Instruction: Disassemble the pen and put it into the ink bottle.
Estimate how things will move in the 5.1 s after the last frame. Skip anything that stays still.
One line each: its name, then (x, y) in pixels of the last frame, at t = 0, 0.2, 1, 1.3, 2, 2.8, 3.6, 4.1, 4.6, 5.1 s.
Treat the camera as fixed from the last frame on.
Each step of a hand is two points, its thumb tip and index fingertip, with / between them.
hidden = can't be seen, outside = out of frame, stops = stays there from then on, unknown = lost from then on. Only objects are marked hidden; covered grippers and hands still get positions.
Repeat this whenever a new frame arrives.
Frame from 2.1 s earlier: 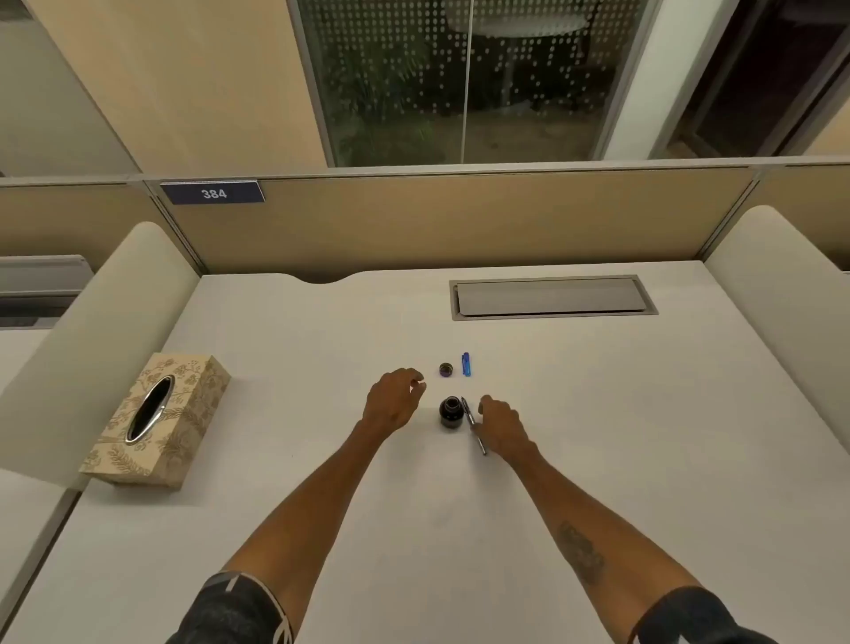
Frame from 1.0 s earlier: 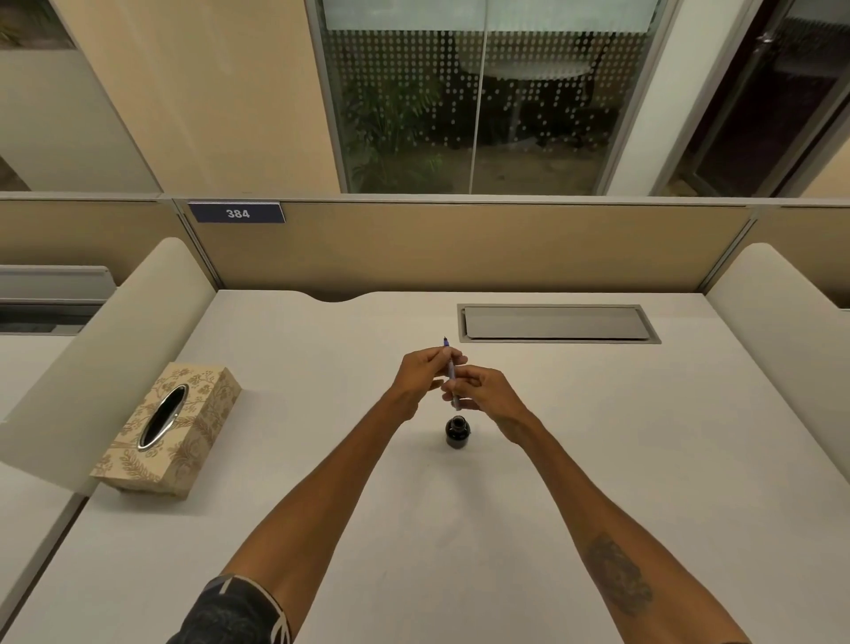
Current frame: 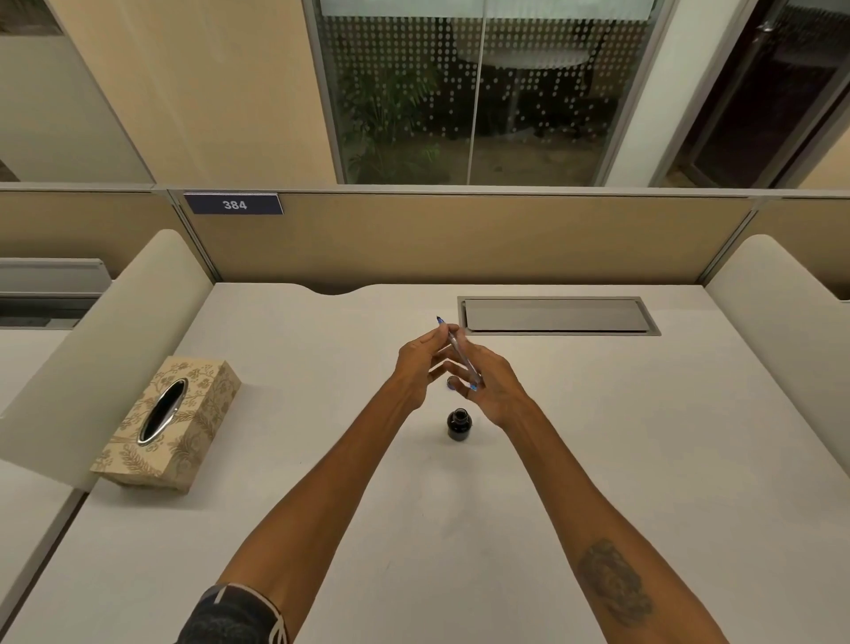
pen nib section with red-tipped converter: (449, 336) (450, 335) (450, 337) (448, 338) (439, 337) (452, 354) (494, 384) (476, 397) (469, 400) (468, 402)
silver and blue pen barrel: (469, 369) (471, 369) (471, 373) (469, 376) (466, 384) (445, 381) (410, 387) (426, 401) (435, 407) (444, 412)
left hand: (446, 329)/(461, 334) (445, 328)/(461, 334) (444, 329)/(460, 336) (443, 331)/(458, 337) (423, 326)/(436, 324) (438, 347)/(455, 343) (424, 378)/(437, 380) (445, 396)/(445, 396) (462, 410)/(454, 395) (466, 408)/(457, 394)
right hand: (463, 342)/(450, 349) (459, 342)/(449, 346) (458, 346)/(450, 351) (460, 348)/(449, 357) (463, 378)/(452, 372) (463, 368)/(458, 366) (506, 372)/(511, 380) (487, 380)/(488, 389) (471, 387)/(477, 394) (470, 389)/(476, 396)

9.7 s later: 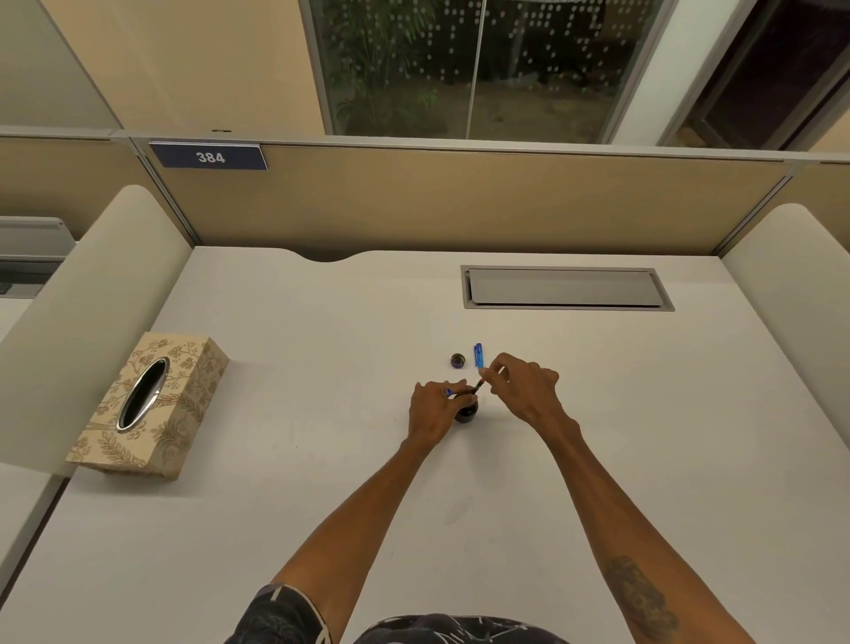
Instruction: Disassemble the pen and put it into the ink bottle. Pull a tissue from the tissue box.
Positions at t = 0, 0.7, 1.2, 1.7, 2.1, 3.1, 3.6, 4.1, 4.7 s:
pen nib section with red-tipped converter: (478, 385) (479, 385) (478, 387) (482, 386) (483, 386) (495, 372) (454, 358) (398, 357) (293, 378)
silver and blue pen barrel: (449, 393) (450, 393) (439, 397) (418, 400) (416, 403) (415, 405) (415, 373) (359, 372) (257, 399)
left hand: (473, 395)/(472, 391) (473, 396)/(471, 391) (470, 395)/(464, 385) (436, 390)/(433, 399) (432, 394)/(434, 394) (445, 393)/(445, 392) (450, 353)/(450, 350) (386, 346)/(386, 344) (277, 371)/(280, 368)
right hand: (487, 367)/(493, 376) (494, 373)/(490, 376) (491, 373)/(491, 376) (491, 372)/(494, 375) (494, 370)/(497, 372) (525, 378)/(522, 377) (476, 378)/(464, 373) (447, 352)/(442, 351) (313, 337)/(310, 332)

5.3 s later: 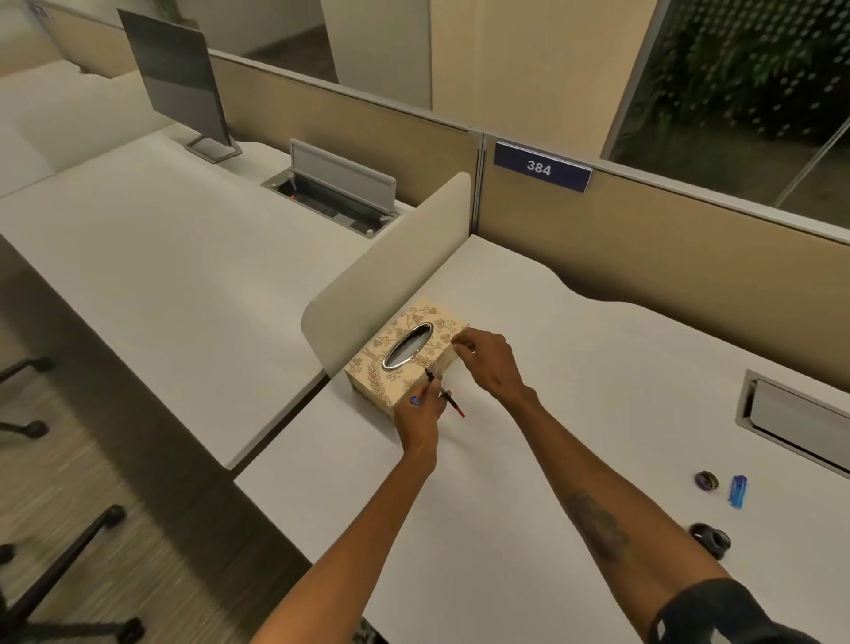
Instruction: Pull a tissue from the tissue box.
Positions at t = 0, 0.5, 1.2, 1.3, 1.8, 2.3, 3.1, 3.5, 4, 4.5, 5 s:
pen nib section with red-tipped converter: (445, 394) (432, 381) stops
silver and blue pen barrel: (414, 401) (407, 389) stops
left hand: (437, 382)/(434, 375) (421, 373)/(420, 369) stops
right hand: (455, 344)/(451, 342) (426, 334)/(420, 333) (394, 356)/(393, 355) (394, 356)/(391, 356) (401, 349)/(402, 349) (405, 348)/(402, 350) (408, 346)/(412, 344) (412, 340)/(409, 339) (406, 349)/(401, 344) (413, 343)/(406, 344) (413, 339)/(410, 340)

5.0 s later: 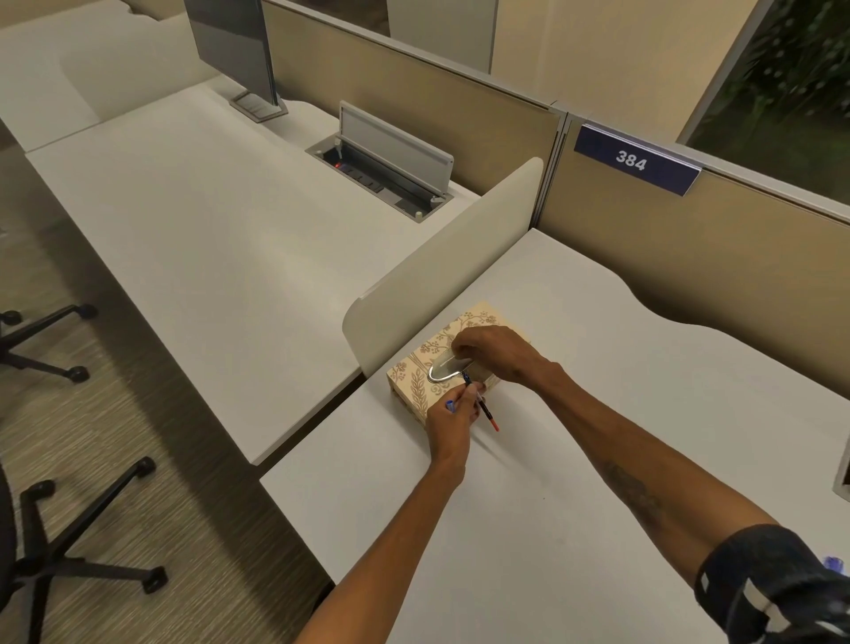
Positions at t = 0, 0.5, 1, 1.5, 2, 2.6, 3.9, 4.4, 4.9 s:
white tissue: (448, 368) (451, 364) (453, 360) (451, 362) (452, 359) (449, 359) (444, 353) (447, 351) (470, 311)
right hand: (465, 353)/(460, 354) (469, 350)/(465, 349) (474, 343)/(473, 344) (474, 355)/(458, 352) (475, 343)/(456, 340) (462, 351)/(458, 341) (462, 328)/(446, 314) (474, 324)/(455, 316) (502, 270)/(485, 253)

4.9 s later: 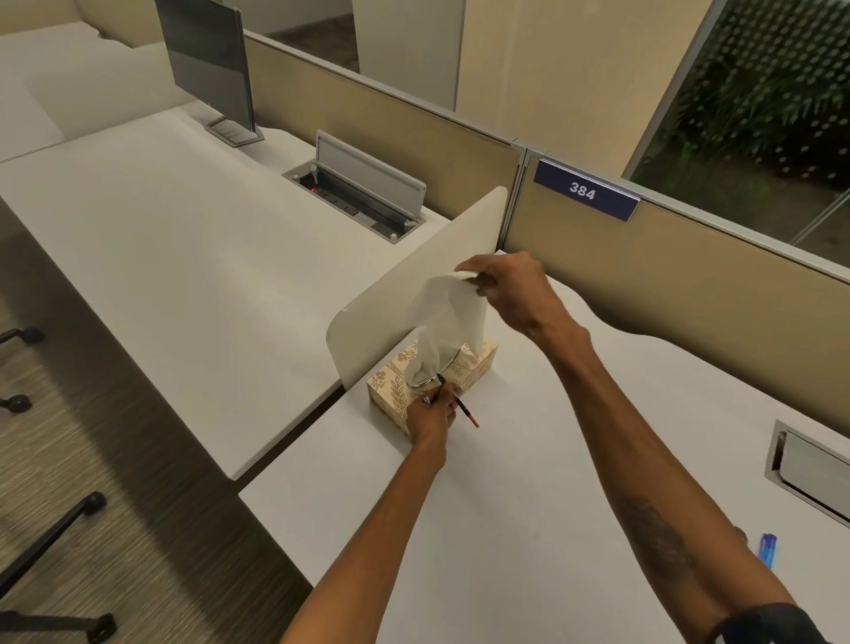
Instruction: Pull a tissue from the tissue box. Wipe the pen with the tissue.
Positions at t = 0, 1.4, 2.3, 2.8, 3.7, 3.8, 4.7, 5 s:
pen nib section with red-tipped converter: (458, 401) (767, 515) outside outside outside outside outside outside
silver and blue pen barrel: (426, 400) (711, 475) (792, 489) outside outside outside outside outside
white tissue: (449, 316) (802, 462) outside outside outside outside outside outside
left hand: (451, 389)/(453, 390) (775, 491)/(762, 469) outside outside outside outside outside outside
right hand: (476, 279)/(461, 265) (826, 460)/(799, 437) outside outside outside outside outside outside

